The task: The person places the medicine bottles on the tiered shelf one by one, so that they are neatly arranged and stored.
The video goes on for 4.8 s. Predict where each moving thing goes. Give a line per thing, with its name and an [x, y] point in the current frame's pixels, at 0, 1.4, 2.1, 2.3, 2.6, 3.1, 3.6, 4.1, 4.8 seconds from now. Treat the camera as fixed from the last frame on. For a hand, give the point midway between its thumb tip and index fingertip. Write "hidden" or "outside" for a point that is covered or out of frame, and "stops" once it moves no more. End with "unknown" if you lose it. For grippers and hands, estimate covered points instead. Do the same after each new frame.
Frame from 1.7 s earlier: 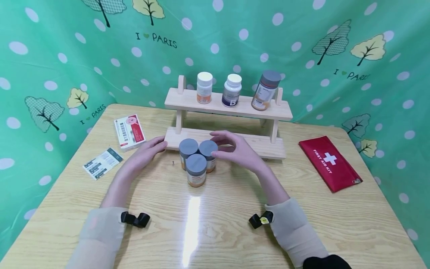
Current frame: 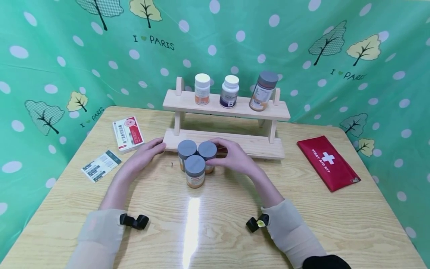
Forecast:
gray-capped medicine bottle with white and orange label: [207, 156] [227, 142] [250, 134] [252, 133] [254, 133] stops
right hand: [202, 154] [226, 134] [249, 124] [252, 123] [254, 123] [254, 125] stops

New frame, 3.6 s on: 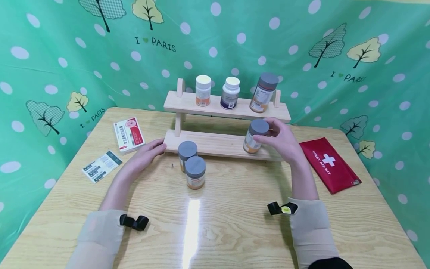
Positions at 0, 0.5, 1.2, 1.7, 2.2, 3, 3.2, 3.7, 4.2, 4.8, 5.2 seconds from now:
right hand: [255, 128] [255, 130] [255, 128] [265, 116] [253, 116] [194, 162] [193, 166] [191, 170] [191, 170] [192, 171] [199, 166]

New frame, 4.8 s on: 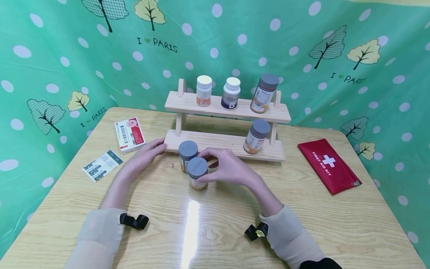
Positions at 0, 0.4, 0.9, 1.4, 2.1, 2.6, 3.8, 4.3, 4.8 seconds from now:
gray-capped medicine bottle with white and orange label: [198, 173] [203, 169] [211, 160] [216, 150] [223, 137] [223, 135] [227, 134] stops
right hand: [193, 171] [200, 166] [209, 155] [215, 145] [222, 130] [222, 128] [226, 124] [226, 124] [227, 120]

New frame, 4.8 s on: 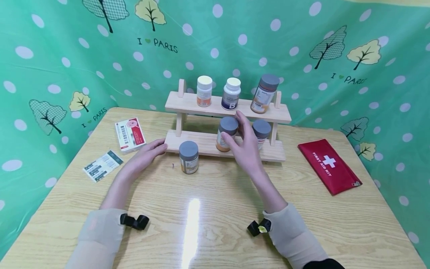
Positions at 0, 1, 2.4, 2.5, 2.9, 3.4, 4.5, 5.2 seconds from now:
gray-capped medicine bottle with white and yellow label: [189, 158] [189, 158] [189, 157] [188, 157] [188, 156] [189, 150] [196, 134] [198, 131]
right hand: [227, 121] [191, 147] [183, 150] [183, 150] [183, 147] [184, 141] [190, 122] [194, 118]

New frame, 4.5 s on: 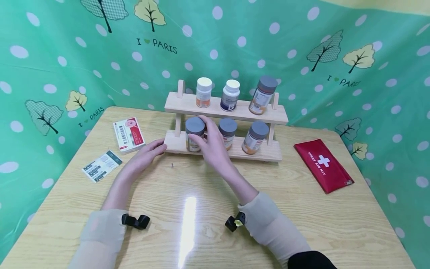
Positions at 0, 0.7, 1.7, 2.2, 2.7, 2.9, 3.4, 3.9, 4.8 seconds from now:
right hand: [190, 124] [194, 119] [195, 118] [206, 108] [246, 103] [259, 100] [277, 107] [298, 113] [321, 119]

